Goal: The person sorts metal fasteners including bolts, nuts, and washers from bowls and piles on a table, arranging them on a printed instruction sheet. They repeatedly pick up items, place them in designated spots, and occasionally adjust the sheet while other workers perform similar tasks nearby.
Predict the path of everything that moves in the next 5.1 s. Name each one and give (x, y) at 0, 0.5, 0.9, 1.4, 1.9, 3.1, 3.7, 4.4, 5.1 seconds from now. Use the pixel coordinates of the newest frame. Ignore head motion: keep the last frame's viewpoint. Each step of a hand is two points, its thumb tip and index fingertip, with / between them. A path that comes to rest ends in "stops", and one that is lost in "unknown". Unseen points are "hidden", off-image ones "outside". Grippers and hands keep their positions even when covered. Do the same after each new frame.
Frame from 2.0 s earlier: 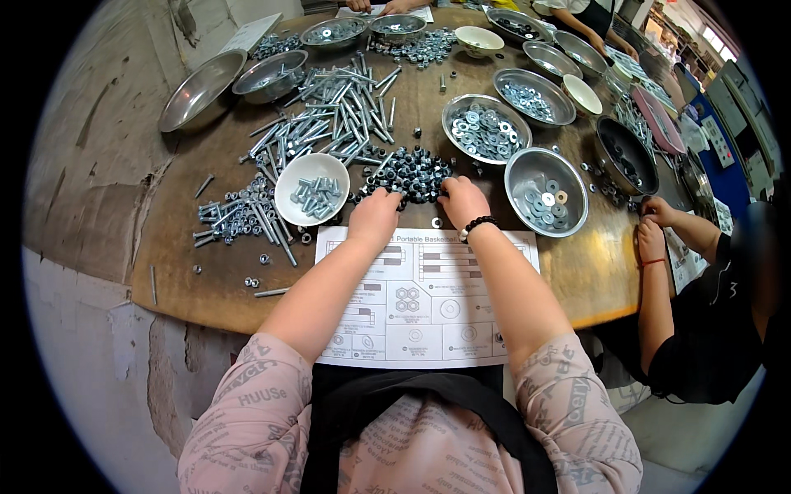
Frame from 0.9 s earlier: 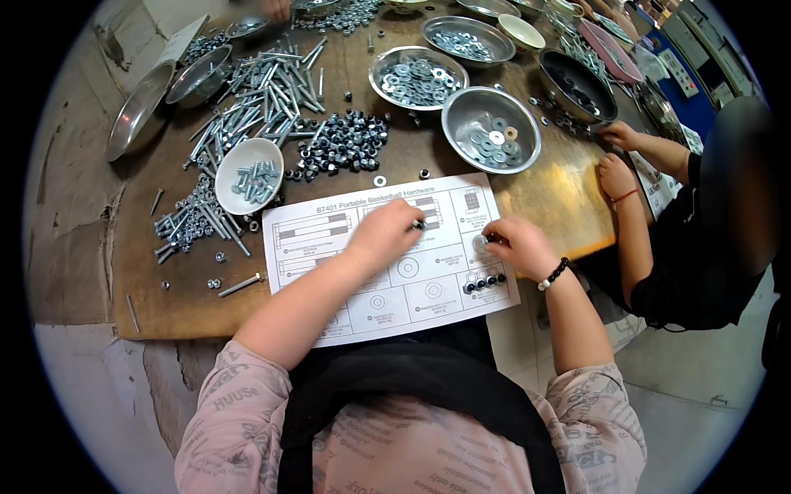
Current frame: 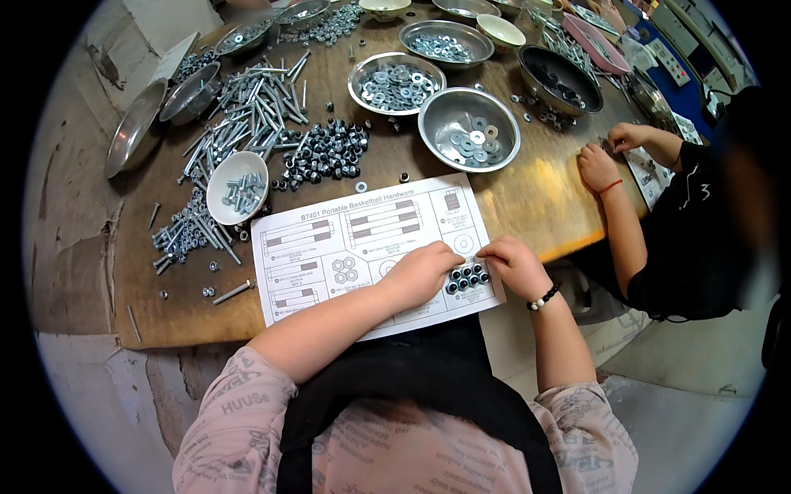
short silver bolts: hidden hidden hidden hidden (257, 186) (410, 216) (447, 204) (453, 202) (445, 204)
left hand: (445, 271)/(461, 262) (354, 256)/(352, 218) (363, 252)/(359, 216) (241, 223)/(235, 210) (262, 192)/(261, 180) (403, 222)/(406, 210) (445, 219)/(441, 204) (452, 219)/(448, 196) (218, 264)/(207, 247)
right hand: (490, 259)/(482, 255) (447, 214)/(442, 207) (383, 203)/(381, 201) (390, 199)/(387, 199) (389, 197)/(386, 197) (478, 213)/(478, 201) (455, 200)/(456, 191) (462, 191)/(461, 182) (360, 248)/(352, 240)

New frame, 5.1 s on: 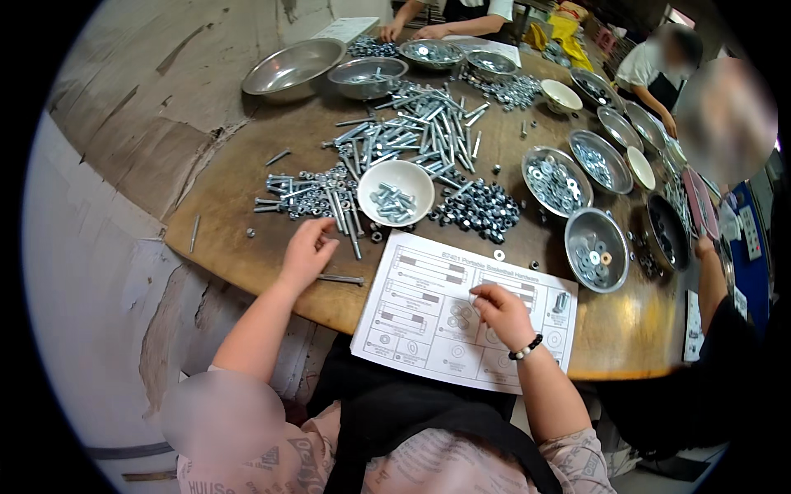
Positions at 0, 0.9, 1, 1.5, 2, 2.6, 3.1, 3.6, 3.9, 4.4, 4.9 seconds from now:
pair of medium bolts: hidden (274, 205) (268, 195) (411, 311) (406, 323) stops
silver hex nut: hidden hidden hidden (312, 262) (312, 262) (312, 262) (312, 261) (312, 256) (384, 332) (385, 338) (385, 339)
left hand: (334, 243)/(332, 223) (263, 210)/(265, 206) (258, 200)/(258, 200) (395, 315)/(400, 302) (390, 332)/(401, 309) (391, 322)/(401, 308) (312, 262)/(313, 244) (312, 259)/(313, 248) (381, 342)/(386, 328) (381, 350)/(390, 335) (374, 258)/(378, 244)
right hand: (477, 304)/(472, 294) (466, 306)/(462, 302) (467, 304)/(462, 301) (434, 328)/(438, 316) (417, 350)/(428, 325) (430, 333)/(430, 318) (464, 321)/(468, 304) (478, 315)/(480, 301) (473, 317)/(474, 304) (493, 316)/(494, 304) (469, 299)/(467, 295)

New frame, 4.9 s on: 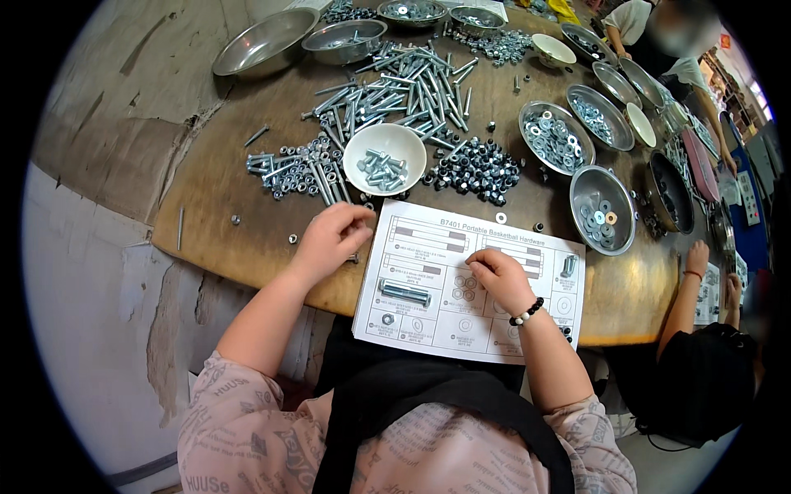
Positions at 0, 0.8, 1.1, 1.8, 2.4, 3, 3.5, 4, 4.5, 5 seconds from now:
pair of silver lock nuts: hidden hidden hidden hidden hidden (311, 216) (305, 223) (324, 219) (461, 294) (470, 287)
pair of silver lock nuts: hidden hidden hidden hidden hidden (295, 217) (295, 223) (292, 225) (383, 227) (456, 285)
left hand: (367, 232)/(370, 217) (462, 210)/(463, 192) (433, 186)/(438, 162) (332, 171)/(336, 152) (286, 199)/(291, 190) (293, 223)/(292, 213) (299, 231)/(298, 218) (296, 231)/(293, 218) (387, 238)/(388, 220) (456, 297)/(470, 273)
right hand: (472, 268)/(469, 263) (491, 253)/(486, 252) (487, 262)/(481, 260) (493, 262)/(487, 262) (410, 255)/(409, 251) (323, 235)/(323, 226) (318, 237)/(318, 226) (332, 226)/(328, 213) (465, 303)/(462, 289) (473, 301)/(482, 277)

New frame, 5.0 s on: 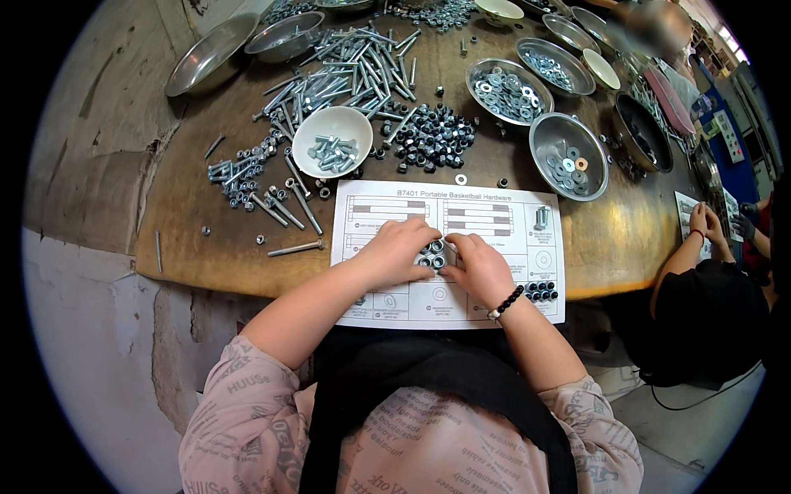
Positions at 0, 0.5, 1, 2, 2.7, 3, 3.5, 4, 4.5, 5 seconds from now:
bunch of long bolts: hidden hidden hidden (371, 73) (433, 114) (443, 151) (495, 214) (470, 212) (471, 215) (475, 217)
left hand: (427, 268)/(437, 241) (428, 265)/(432, 229) (364, 91)/(354, 75) (385, 80)/(373, 77) (426, 75)/(435, 86) (425, 103)/(440, 111) (465, 208)/(479, 195) (440, 227)/(444, 205) (441, 231)/(444, 208) (452, 234)/(455, 200)
right hand: (446, 269)/(451, 244) (447, 264)/(450, 238) (451, 228)/(451, 227) (447, 234)/(447, 232) (464, 175)/(457, 162) (457, 209)/(449, 203) (538, 213)/(535, 199) (505, 219)/(496, 211) (501, 213)/(485, 200) (505, 204)/(495, 193)

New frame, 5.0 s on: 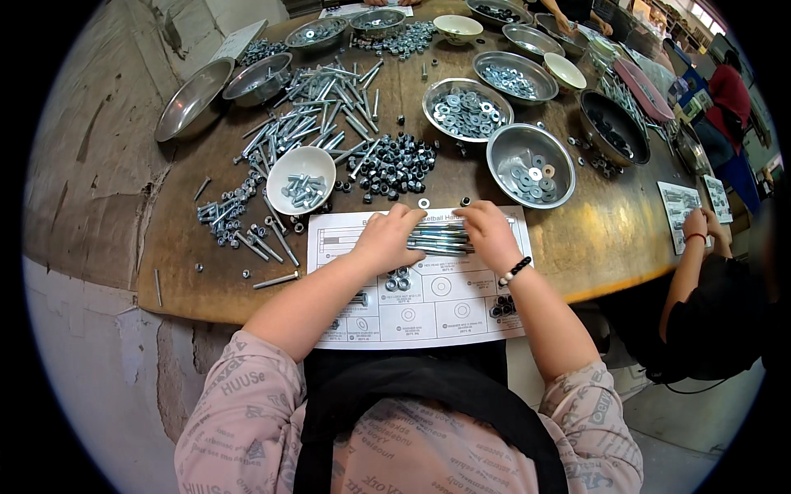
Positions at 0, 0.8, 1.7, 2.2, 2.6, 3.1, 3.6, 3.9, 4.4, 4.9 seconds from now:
small stack of washers: hidden hidden hidden hidden hidden hidden (450, 117) (465, 118) (471, 131) (431, 219)
left hand: (419, 256)/(419, 224) (428, 250)/(419, 213) (317, 250)/(319, 231) (315, 255)/(318, 241) (319, 255)/(323, 243) (316, 258)/(322, 250) (317, 264)/(324, 254) (318, 263)/(325, 253) (316, 261)/(323, 252) (346, 253)/(346, 233)
right hand: (467, 222)/(457, 213) (494, 206)/(481, 195) (530, 213)/(527, 206) (542, 186)/(539, 171) (533, 191)/(530, 173) (474, 129)/(470, 119) (457, 130)/(449, 121) (466, 119)/(461, 111) (482, 117)/(472, 119) (451, 189)/(423, 190)

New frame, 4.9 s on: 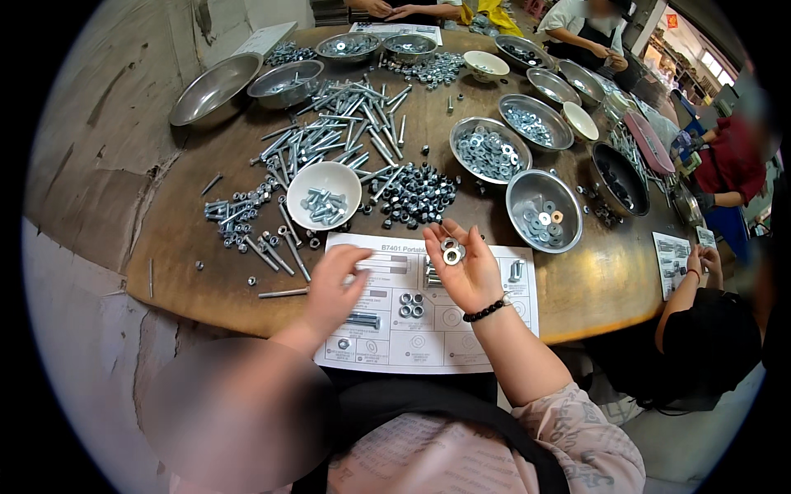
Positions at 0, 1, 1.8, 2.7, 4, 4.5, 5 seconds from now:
printed instruction sheet: (426, 303) (426, 303) (426, 303) (426, 303) (429, 306) (431, 306) (463, 309)
small stack of washers: (451, 252) (431, 289) (430, 298) (468, 338) stops
left hand: (366, 276)/(369, 256) (430, 305)/(434, 275) (419, 306)/(442, 281) (460, 341)/(472, 329) (314, 296)/(318, 278) (301, 283)/(311, 273) (346, 283)/(350, 272)
right hand: (473, 226)/(447, 224) (458, 270)/(422, 263) (426, 309)/(419, 285) (537, 294)/(531, 267) (538, 319)/(537, 307) (539, 341)/(537, 326) (563, 346)/(562, 332)

